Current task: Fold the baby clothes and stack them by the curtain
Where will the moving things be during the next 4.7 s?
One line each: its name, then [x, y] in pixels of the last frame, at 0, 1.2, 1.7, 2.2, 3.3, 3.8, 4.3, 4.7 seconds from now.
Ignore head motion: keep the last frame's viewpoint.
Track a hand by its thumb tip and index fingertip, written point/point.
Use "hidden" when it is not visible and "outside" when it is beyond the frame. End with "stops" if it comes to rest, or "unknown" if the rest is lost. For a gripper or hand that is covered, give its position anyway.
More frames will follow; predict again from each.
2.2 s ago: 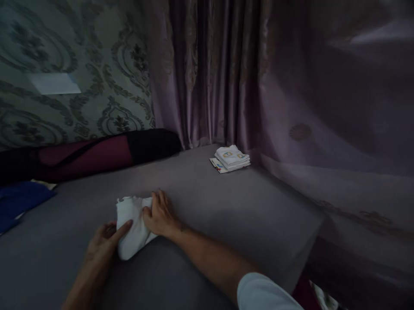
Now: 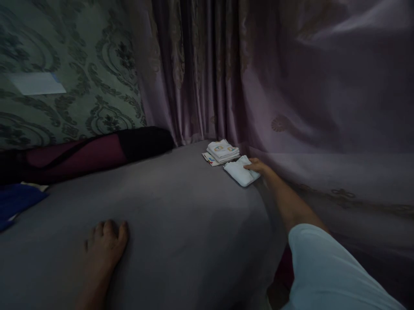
white baby shirt with blue trim: hidden hidden outside outside outside outside [89, 259] [122, 254]
left hand: [124, 223]/[114, 225] [124, 223]/[114, 225] [123, 220]/[112, 219] [28, 250]/[41, 245] outside outside [58, 202]/[76, 209] [118, 196]/[127, 199]
right hand: [243, 168]/[243, 165] [229, 168]/[236, 162] unknown

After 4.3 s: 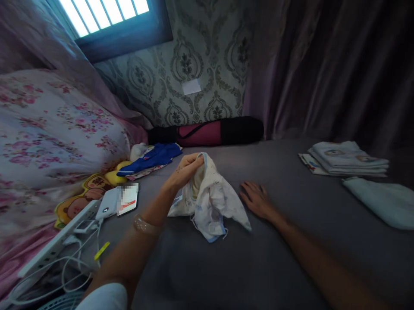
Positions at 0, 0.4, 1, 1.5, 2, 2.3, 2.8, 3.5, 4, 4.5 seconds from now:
white baby shirt with blue trim: [208, 198] [220, 208] [229, 207] [233, 205] [233, 204] [231, 204] [231, 208] [233, 210] [231, 213] [229, 213]
left hand: [205, 157]/[207, 165] [227, 167]/[229, 172] [216, 173]/[222, 186] [206, 187]/[208, 191] [206, 193]/[202, 196] [203, 191]/[204, 196] [206, 194]/[209, 190] [209, 196]/[209, 197] [205, 200]/[207, 199] [209, 195]/[210, 198]
right hand: [242, 194]/[240, 186] [241, 184]/[234, 185] [253, 179]/[248, 182] [257, 184]/[257, 186] [257, 185]/[259, 186] [256, 184]/[257, 188] [254, 189]/[253, 188] [253, 190]/[252, 192] [253, 193]/[254, 194] [251, 199]/[248, 196]

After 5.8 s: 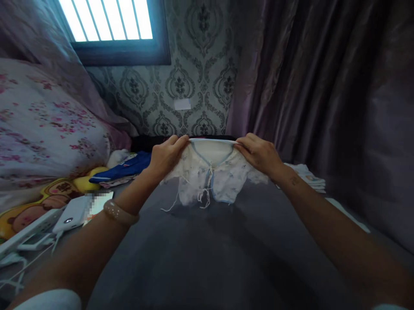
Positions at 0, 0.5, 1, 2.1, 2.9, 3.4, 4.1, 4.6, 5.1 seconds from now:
white baby shirt with blue trim: [211, 172] [214, 186] [215, 170] [214, 165] [215, 167] [210, 213] [211, 214] [211, 205] [211, 202]
left hand: [188, 145]/[188, 140] [194, 143]/[190, 146] [196, 140]/[193, 143] [200, 138]/[200, 142] [190, 144]/[189, 139] [184, 150]/[185, 149] [198, 181]/[196, 183] [199, 175]/[197, 178] [206, 178]/[206, 175]
right hand: [236, 146]/[233, 145] [235, 145]/[235, 149] [235, 145]/[236, 148] [234, 144]/[234, 148] [240, 143]/[238, 141] [238, 154]/[235, 158] [223, 183]/[225, 185] [224, 178]/[226, 179] [242, 173]/[243, 180]

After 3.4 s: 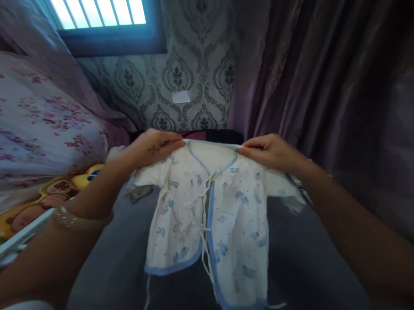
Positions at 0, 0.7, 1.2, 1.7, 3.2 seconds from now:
white baby shirt with blue trim: [210, 215] [212, 211] [213, 202] [212, 199] [208, 199]
left hand: [182, 148]/[183, 147] [198, 178]/[196, 180] [200, 172]/[197, 174] [206, 175]/[207, 171] [233, 183]/[231, 178]
right hand: [240, 151]/[237, 155] [224, 180]/[226, 182] [225, 174]/[227, 175] [244, 169]/[245, 176] [262, 184]/[263, 185]

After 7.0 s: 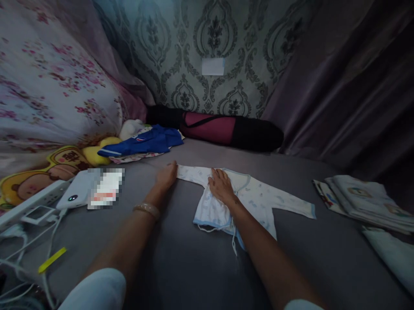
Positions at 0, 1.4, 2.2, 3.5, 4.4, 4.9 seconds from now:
left hand: [177, 166]/[176, 167] [229, 214]/[231, 215] [228, 223]/[227, 220] [237, 229]/[239, 233] [231, 222]/[230, 223] [229, 227]/[231, 226]
right hand: [210, 179]/[212, 169] [238, 200]/[239, 206] [239, 223]/[239, 225] [237, 212]/[238, 215] [244, 190]/[240, 190] [234, 190]/[233, 188]

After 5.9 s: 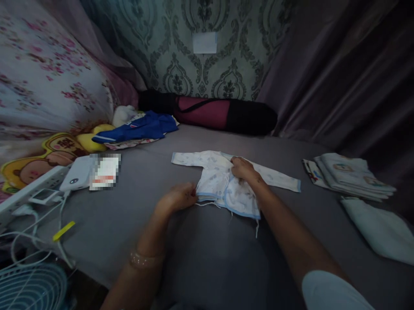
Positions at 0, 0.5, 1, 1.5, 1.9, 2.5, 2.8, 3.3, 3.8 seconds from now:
left hand: [195, 199]/[193, 199] [181, 156]/[172, 159] [176, 152]/[174, 152] [204, 197]/[195, 195] [194, 196]/[198, 189] [192, 198]/[197, 200] [190, 199]/[194, 202] [216, 177]/[215, 179] [226, 183]/[224, 172]
right hand: [235, 169]/[231, 164] [221, 200]/[219, 196] [223, 198]/[219, 201] [225, 198]/[222, 199] [230, 200]/[222, 200] [228, 202]/[223, 205] [227, 205]/[222, 206] [229, 174]/[225, 177] unknown

